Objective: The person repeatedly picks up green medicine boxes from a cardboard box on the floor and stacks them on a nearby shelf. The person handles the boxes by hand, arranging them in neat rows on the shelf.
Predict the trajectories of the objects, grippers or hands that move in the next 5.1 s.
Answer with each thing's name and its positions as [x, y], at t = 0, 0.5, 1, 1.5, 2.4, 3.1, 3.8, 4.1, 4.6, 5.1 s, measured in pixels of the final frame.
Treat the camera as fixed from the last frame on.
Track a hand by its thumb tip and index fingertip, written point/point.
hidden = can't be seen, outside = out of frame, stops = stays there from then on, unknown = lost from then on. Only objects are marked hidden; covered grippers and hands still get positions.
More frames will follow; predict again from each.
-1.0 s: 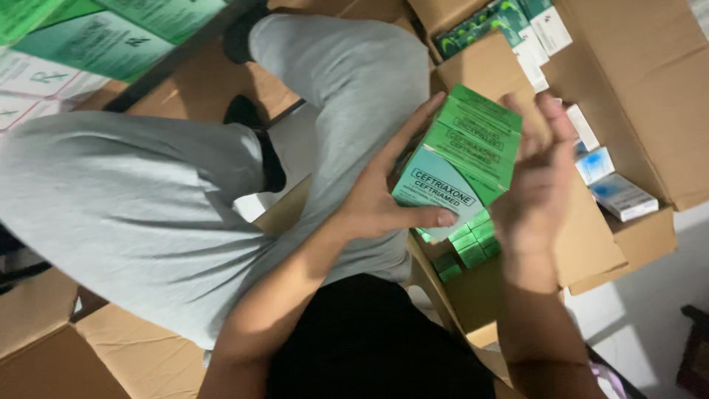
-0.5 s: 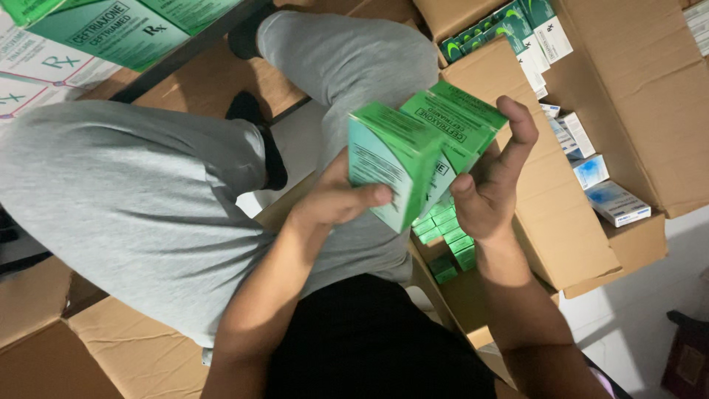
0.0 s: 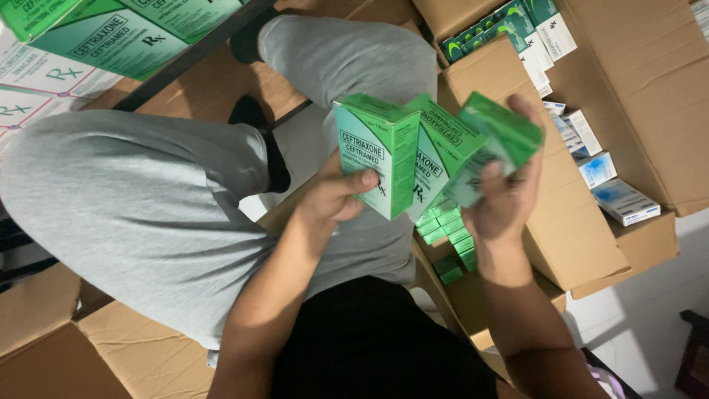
bunch of green Ceftriaxone medicine boxes: [432, 153] [450, 175] [461, 177] [449, 158] [438, 159] [415, 175] [629, 266] outside outside outside
left hand: [367, 178]/[390, 142] [380, 180]/[409, 157] [421, 169]/[418, 143] [427, 173]/[400, 112] [412, 203]/[382, 117] [411, 244]/[369, 115] [492, 315]/outside unknown
right hand: [498, 171]/[520, 118] [512, 212]/[486, 163] [546, 212]/[484, 145] [474, 205]/[476, 164] [445, 209]/[481, 149] [413, 228]/[454, 174] [555, 314]/outside unknown

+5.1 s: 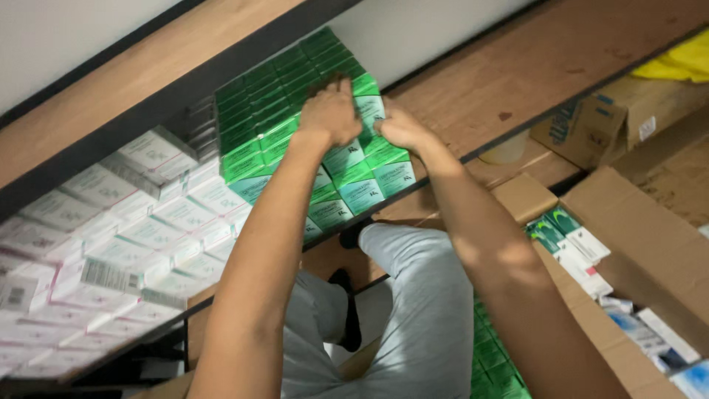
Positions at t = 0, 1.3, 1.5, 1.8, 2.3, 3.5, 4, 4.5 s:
bunch of green Ceftriaxone medicine boxes: [363, 105] [359, 120] hidden hidden hidden hidden hidden hidden
bunch of green Ceftriaxone medicine boxes: hidden hidden hidden hidden outside [522, 397] [530, 336] [431, 276]
left hand: [356, 121]/[341, 77] [376, 162]/[343, 74] [458, 221]/[423, 161] [531, 339]/[529, 322] [496, 321]/[491, 319] [499, 324]/[481, 317] [532, 365]/[521, 301] [445, 323]/[403, 259]
right hand: [375, 127]/[365, 107] [434, 171]/[442, 143] [494, 256]/[495, 237] [502, 396]/[502, 382] outside [500, 379]/outside [536, 372]/[553, 323] [468, 324]/[488, 258]

